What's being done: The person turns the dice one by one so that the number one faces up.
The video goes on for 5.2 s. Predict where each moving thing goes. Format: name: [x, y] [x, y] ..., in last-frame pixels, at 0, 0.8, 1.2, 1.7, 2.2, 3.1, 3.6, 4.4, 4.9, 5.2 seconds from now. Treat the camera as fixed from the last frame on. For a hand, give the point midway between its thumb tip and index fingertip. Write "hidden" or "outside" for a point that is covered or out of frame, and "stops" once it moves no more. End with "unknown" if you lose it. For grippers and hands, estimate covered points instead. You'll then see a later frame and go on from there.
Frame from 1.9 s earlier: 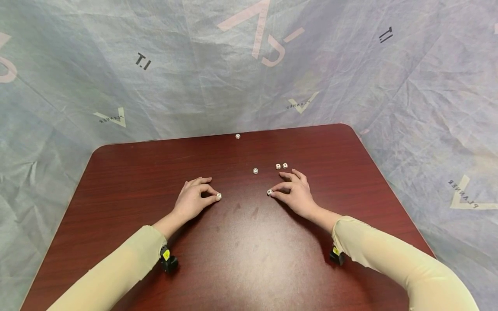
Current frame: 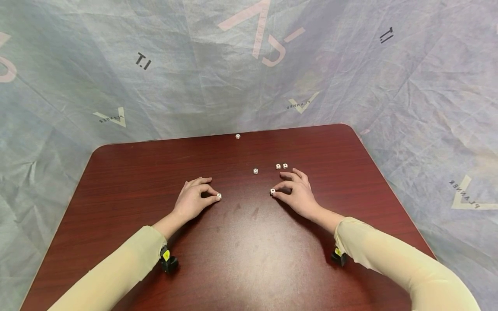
small white die: [273, 191] [296, 165] [298, 156] [294, 158] [293, 163] stops
right hand: [275, 194] [298, 167] [300, 157] [296, 160] [295, 165] [295, 167] [296, 164] [301, 156] [286, 155] [271, 157]

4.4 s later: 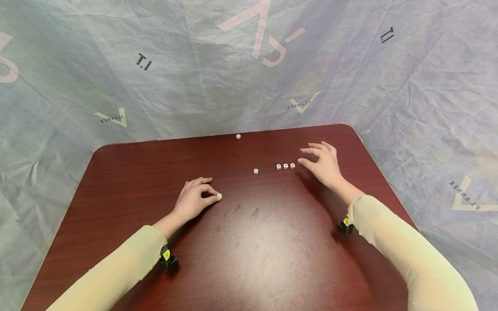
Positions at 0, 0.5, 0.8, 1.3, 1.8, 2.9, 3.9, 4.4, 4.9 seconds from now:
small white die: [256, 171] [256, 171] [256, 171] [256, 171] [255, 171] [264, 168] [271, 197] stops
right hand: [301, 156] [287, 155] [271, 157] [258, 169] [258, 173] [267, 170] [274, 198] stops

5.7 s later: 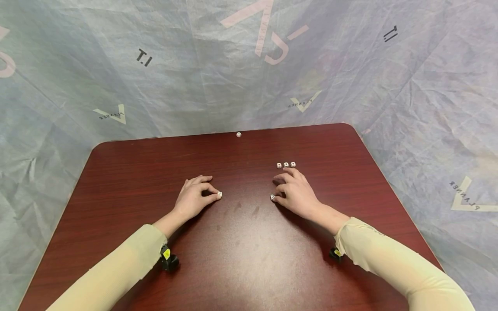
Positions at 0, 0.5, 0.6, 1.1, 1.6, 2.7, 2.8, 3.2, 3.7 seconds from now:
small white die: [272, 197] [270, 189] [270, 188] [268, 184] [270, 193] stops
right hand: [278, 200] [272, 191] [272, 190] [271, 187] [273, 195] [272, 197] stops

